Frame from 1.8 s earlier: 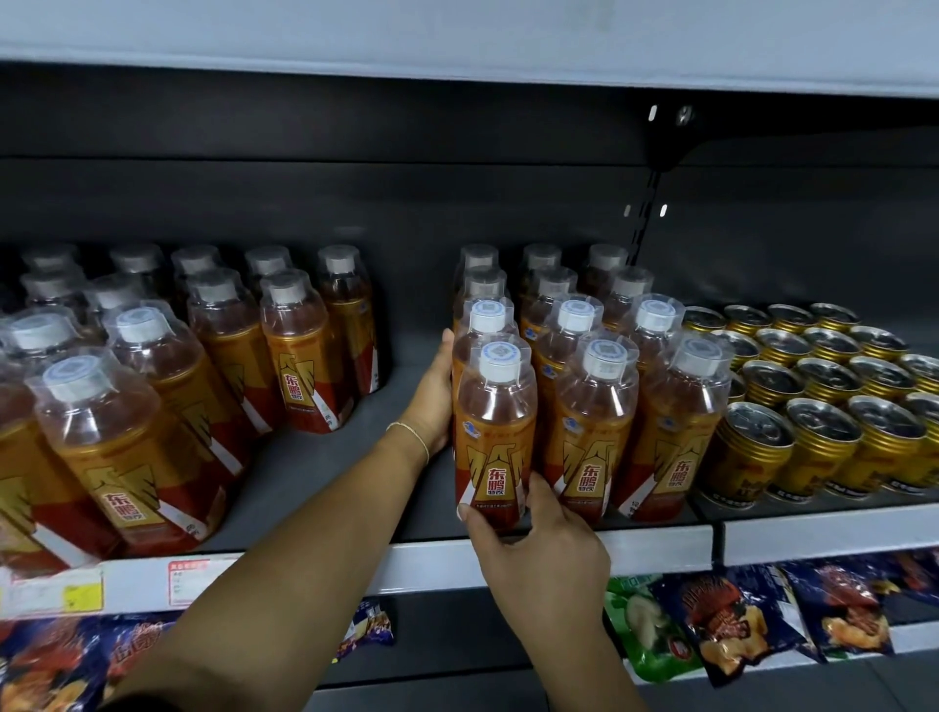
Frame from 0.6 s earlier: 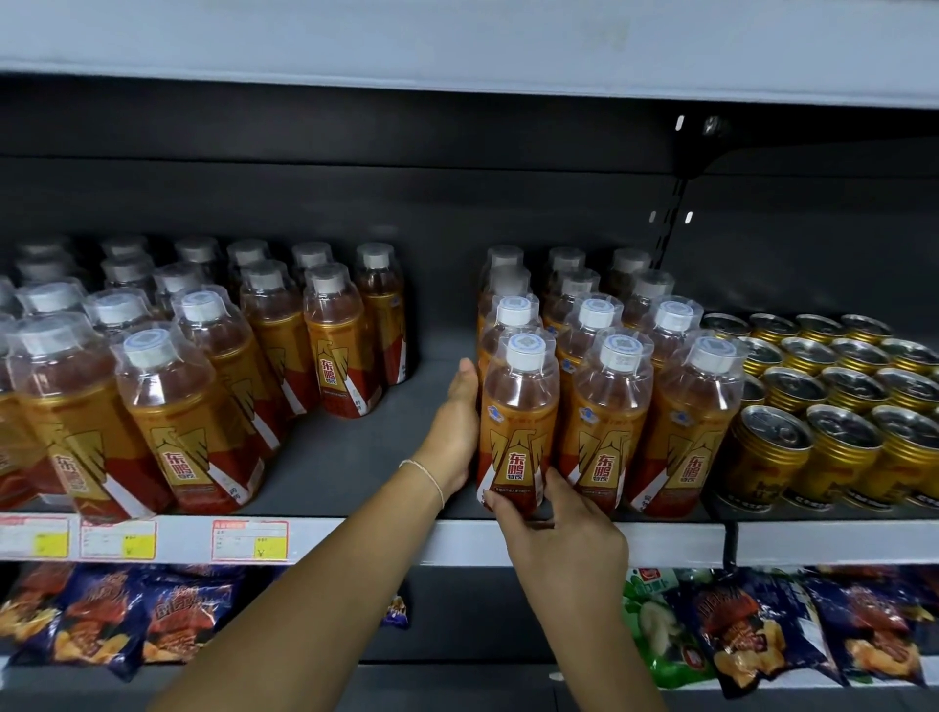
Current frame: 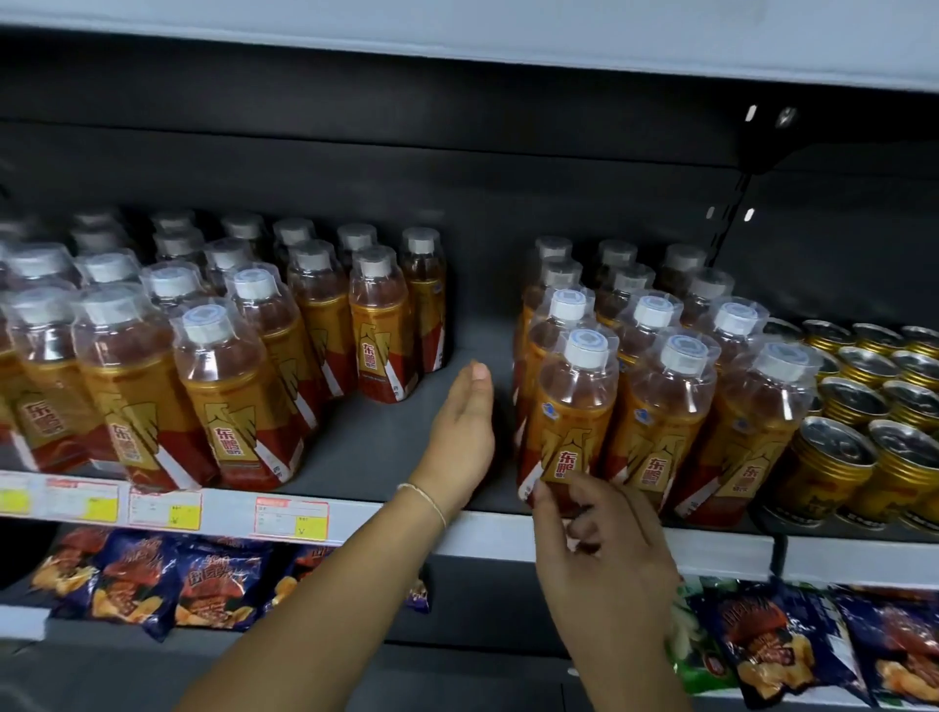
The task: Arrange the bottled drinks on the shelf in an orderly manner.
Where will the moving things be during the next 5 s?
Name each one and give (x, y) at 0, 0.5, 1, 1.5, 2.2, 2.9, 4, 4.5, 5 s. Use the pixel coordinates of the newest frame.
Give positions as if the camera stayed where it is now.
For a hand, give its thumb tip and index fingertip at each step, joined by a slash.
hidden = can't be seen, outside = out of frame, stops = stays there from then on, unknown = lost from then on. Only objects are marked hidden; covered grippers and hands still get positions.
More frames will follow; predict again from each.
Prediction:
amber energy drink bottle: (425, 299) (423, 288) (442, 288) (444, 287) (451, 296) (457, 295) (451, 262) stops
amber energy drink bottle: (383, 326) (383, 326) (383, 326) (383, 326) (383, 326) (383, 326) (435, 334) (443, 324) (432, 325)
left hand: (484, 366)/(483, 357) (370, 382)/(354, 328) (376, 393)/(349, 329) (374, 393)/(350, 330) (375, 393)/(353, 332) (372, 394)/(353, 333) (419, 390)/(420, 361) (432, 378)/(425, 352) (411, 370)/(414, 343)
right hand: (545, 490)/(564, 483) (420, 337)/(431, 326) (432, 325)/(450, 310) (422, 327)/(449, 320) (437, 348)/(479, 310) (433, 350)/(472, 319) (439, 382)/(462, 346) (448, 384)/(481, 338) (444, 394)/(476, 342)

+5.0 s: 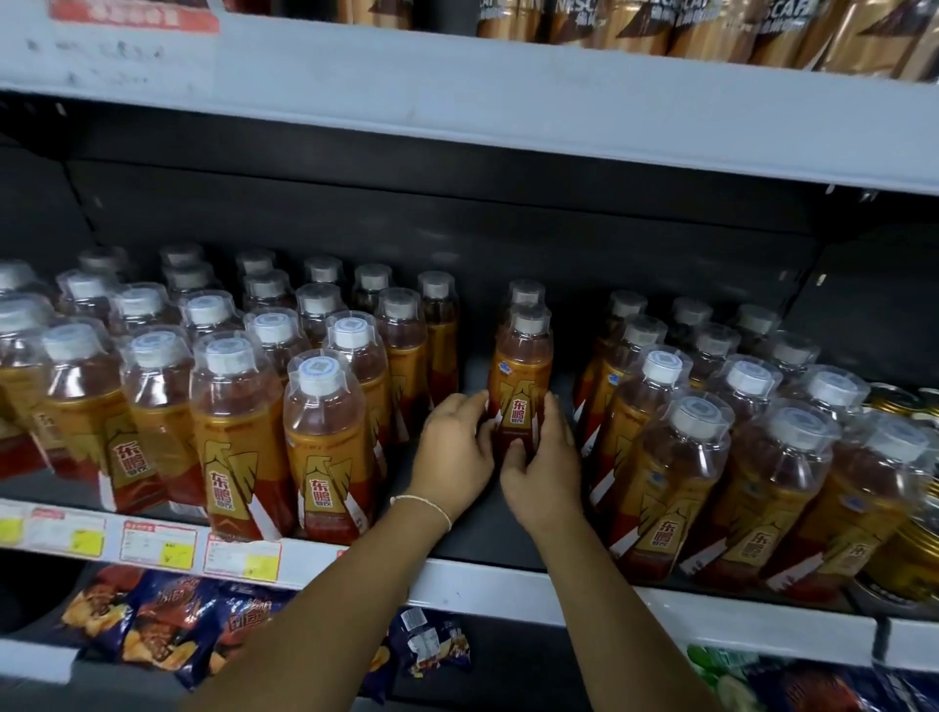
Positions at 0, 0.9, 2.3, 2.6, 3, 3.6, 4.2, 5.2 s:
amber energy drink bottle: (519, 379) (514, 357) stops
amber energy drink bottle: (329, 451) (395, 456) (522, 423) (521, 413) stops
amber energy drink bottle: (362, 382) (362, 382) (362, 382) (362, 382) (369, 390) (372, 390) (449, 448) (524, 459)
left hand: (486, 419)/(488, 392) (352, 490)/(358, 447) (450, 472)/(473, 437) (377, 475)/(393, 417) (343, 452)/(327, 390) (361, 460)/(327, 390) (400, 442)/(424, 444) (477, 453)/(493, 480)
right hand: (515, 445)/(547, 393) (390, 509)/(416, 437) (504, 468)/(543, 439) (461, 486)/(460, 472) (368, 449)/(382, 429) (385, 418)/(379, 415) (431, 514)/(471, 457) (489, 526)/(552, 461)

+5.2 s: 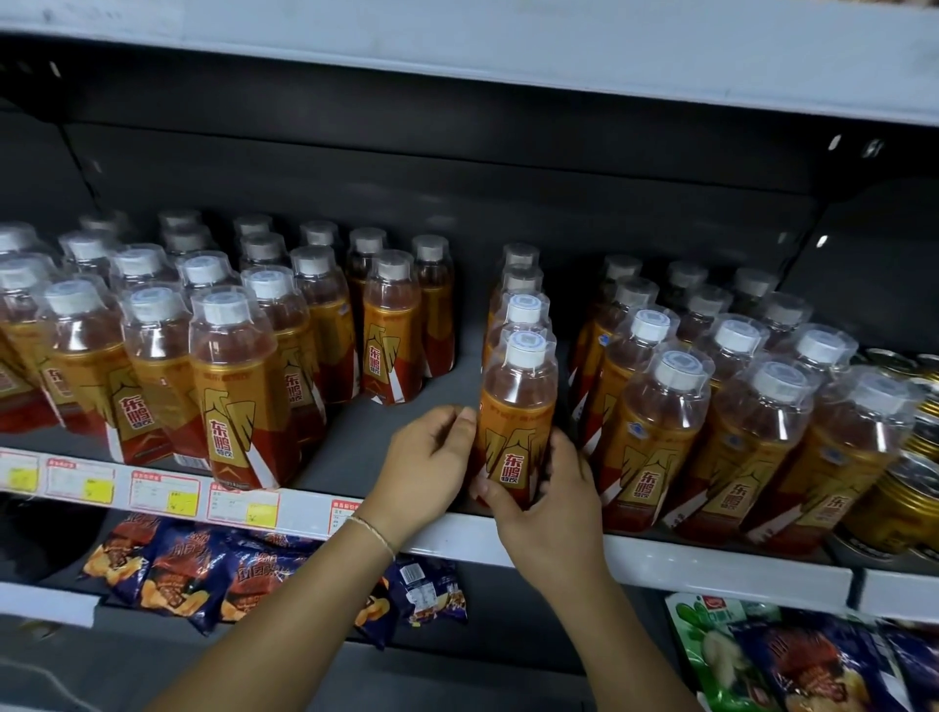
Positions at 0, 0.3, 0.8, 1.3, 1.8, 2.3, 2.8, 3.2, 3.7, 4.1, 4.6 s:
amber energy drink bottle: (511, 279) (511, 279) (511, 279) (521, 277) (541, 276) (541, 279) stops
amber energy drink bottle: (509, 307) (509, 307) (509, 307) (517, 302) (539, 304) (539, 304) (539, 314) stops
amber energy drink bottle: (509, 341) (509, 341) (509, 341) (524, 334) (550, 336) (549, 339) (542, 354) stops
amber energy drink bottle: (515, 420) (513, 419) (514, 419) (523, 423) (549, 426) (552, 426) (556, 425) stops
left hand: (466, 410)/(481, 436) (466, 377)/(478, 380) (481, 327)/(522, 343) (490, 328)/(515, 343) (513, 325)/(549, 349) (503, 336)/(536, 348) (508, 359)/(534, 366) (509, 363)/(517, 366) (508, 370)/(517, 370) (499, 379)/(509, 372) (367, 354)/(369, 330)
right hand: (477, 479)/(540, 420) (482, 481)/(539, 446) (472, 492)/(529, 477) (485, 497)/(537, 482) (509, 507)/(562, 490) (514, 496)/(561, 483) (515, 500)/(564, 489) (515, 514)/(572, 493) (523, 519)/(573, 488) (547, 503)/(577, 472) (415, 437)/(429, 399)

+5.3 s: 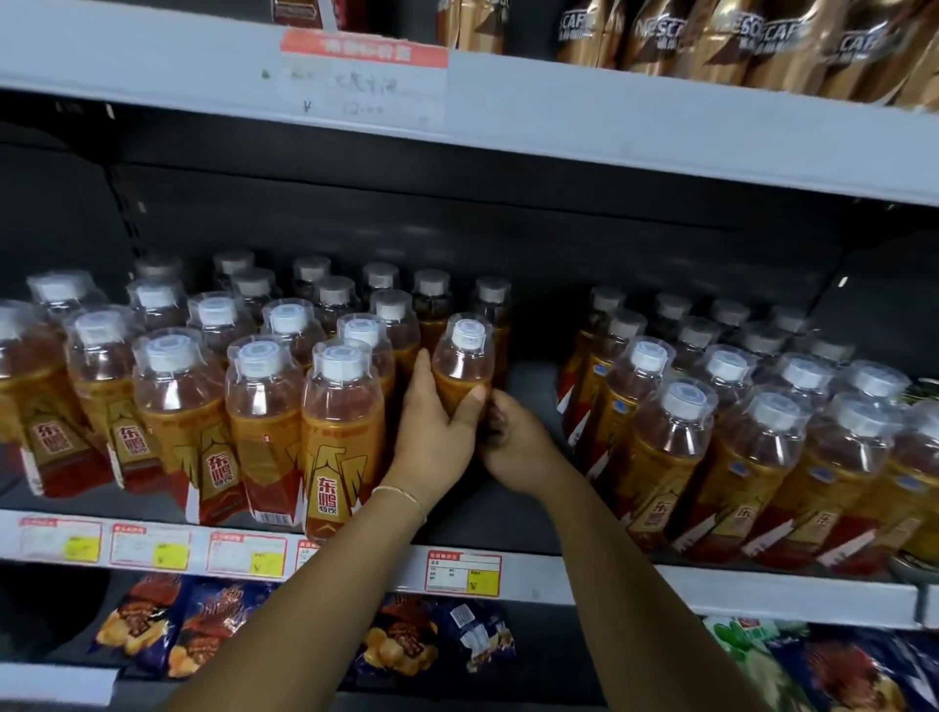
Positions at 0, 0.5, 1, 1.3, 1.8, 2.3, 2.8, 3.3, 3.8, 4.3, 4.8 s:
amber energy drink bottle: (493, 326) (488, 337) (503, 340) (505, 338) (505, 305) stops
amber energy drink bottle: (462, 379) (448, 387) (455, 386) (459, 381) (497, 382) (507, 371) (504, 374) (503, 337) stops
amber energy drink bottle: (342, 440) (342, 440) (342, 440) (342, 440) (342, 440) (342, 440) (342, 440) (346, 443) (468, 447) (514, 417) (509, 407)
left hand: (478, 389)/(428, 345) (461, 391)/(423, 348) (466, 393)/(438, 347) (470, 389)/(437, 346) (508, 384)/(491, 349) (488, 369)/(471, 353) (441, 458)/(466, 443) (303, 464)/(308, 443) (446, 458)/(449, 430) (492, 426)/(484, 398) (452, 442)/(455, 410)
right hand: (461, 443)/(455, 405) (476, 386)/(493, 379) (492, 399)/(524, 363) (491, 394)/(513, 369) (506, 444)/(514, 388) (496, 416)/(513, 384) (486, 417)/(524, 399) (322, 506)/(355, 430) (446, 498)/(465, 426) (489, 470)/(532, 407) (487, 464)/(527, 430)

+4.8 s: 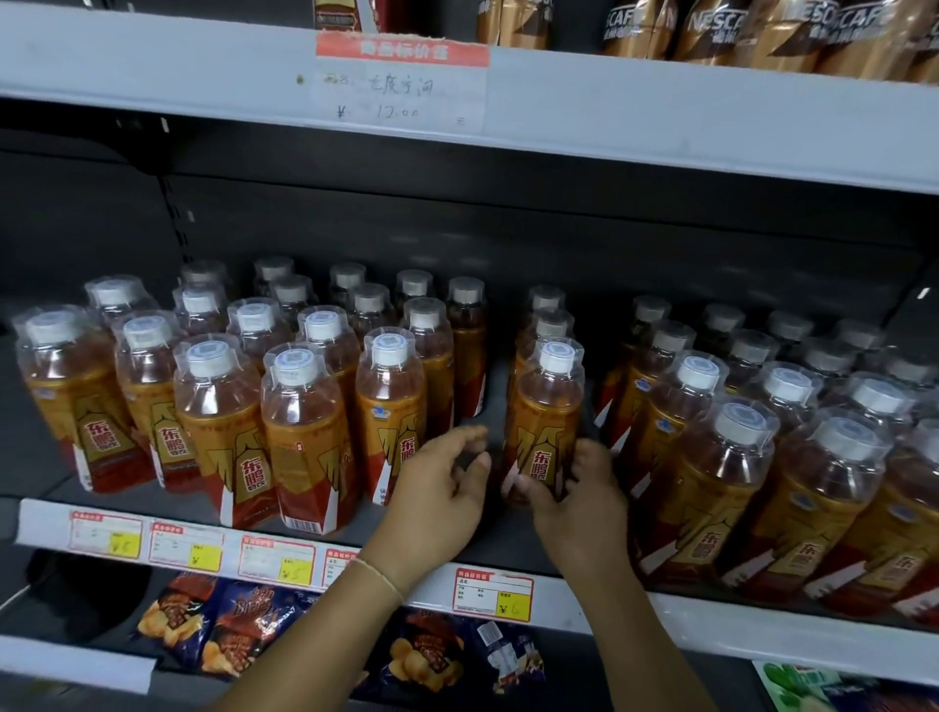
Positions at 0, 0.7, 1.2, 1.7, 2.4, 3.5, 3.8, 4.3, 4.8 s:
amber energy drink bottle: (540, 313) (540, 313) (540, 313) (540, 313) (540, 313) (540, 313) (540, 313) (558, 314) (584, 317)
amber energy drink bottle: (540, 346) (540, 346) (540, 346) (540, 346) (540, 346) (540, 346) (542, 341) (560, 344) (593, 347)
amber energy drink bottle: (544, 423) (550, 402) (550, 402) (550, 402) (550, 402) (550, 402) (561, 384) (581, 385) (619, 391)
amber energy drink bottle: (392, 414) (396, 412) (454, 453) (524, 471) (550, 469) (547, 472) (542, 471) (556, 470) (587, 474)
left hand: (484, 456)/(487, 422) (366, 476)/(366, 423) (415, 443)/(439, 432) (494, 461)/(505, 458) (519, 460)/(533, 454) (509, 369)/(543, 384) (512, 385)/(516, 399) (531, 382)/(537, 398) (552, 380)/(605, 398)
right hand: (519, 479)/(562, 446) (363, 476)/(410, 438) (427, 527)/(467, 468) (498, 546)/(539, 475) (510, 542)/(561, 478) (513, 545)/(573, 487) (510, 553)/(578, 525) (527, 554)/(589, 525) (556, 562)/(618, 529)

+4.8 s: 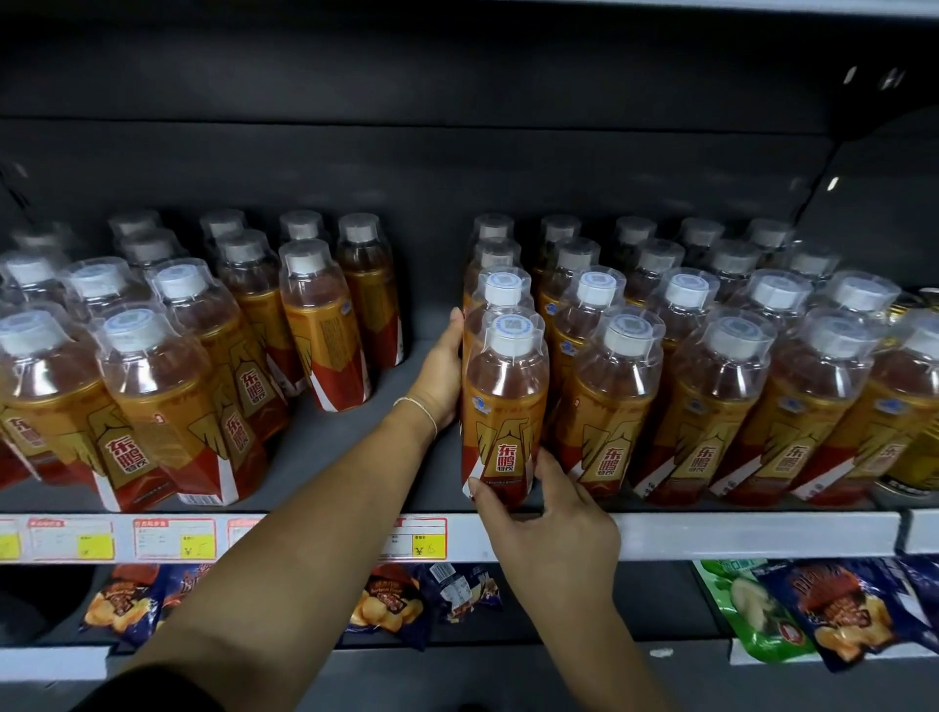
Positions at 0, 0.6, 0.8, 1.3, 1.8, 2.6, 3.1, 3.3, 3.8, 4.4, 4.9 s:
amber energy drink bottle: (490, 314) (494, 314) (486, 334) stops
amber energy drink bottle: (324, 326) (324, 326) (324, 326) (324, 326) (324, 326) (327, 318) (314, 331) (313, 333) (307, 335) (311, 332) (345, 343)
amber energy drink bottle: (371, 289) (371, 289) (371, 289) (371, 289) (371, 289) (371, 289) (371, 289) (366, 278) (380, 282) (375, 278) (354, 252)
left hand: (463, 318)/(514, 329) (463, 317)/(503, 324) (444, 325)/(441, 323) (463, 362)/(516, 380) (455, 354)/(482, 357) (296, 404)/(262, 333) (332, 353)/(246, 302) (331, 354)/(266, 314) (326, 357)/(257, 312) (324, 357)/(258, 310) (321, 343)/(309, 312)
right hand: (472, 498)/(534, 459) (478, 497)/(537, 460) (477, 497)/(537, 470) (484, 486)/(532, 467) (502, 470)/(525, 471) (311, 382)/(352, 355) (392, 351)/(408, 332) (367, 342)/(380, 331) (375, 354)/(420, 308) (393, 366)/(403, 315) (381, 418)/(401, 349)

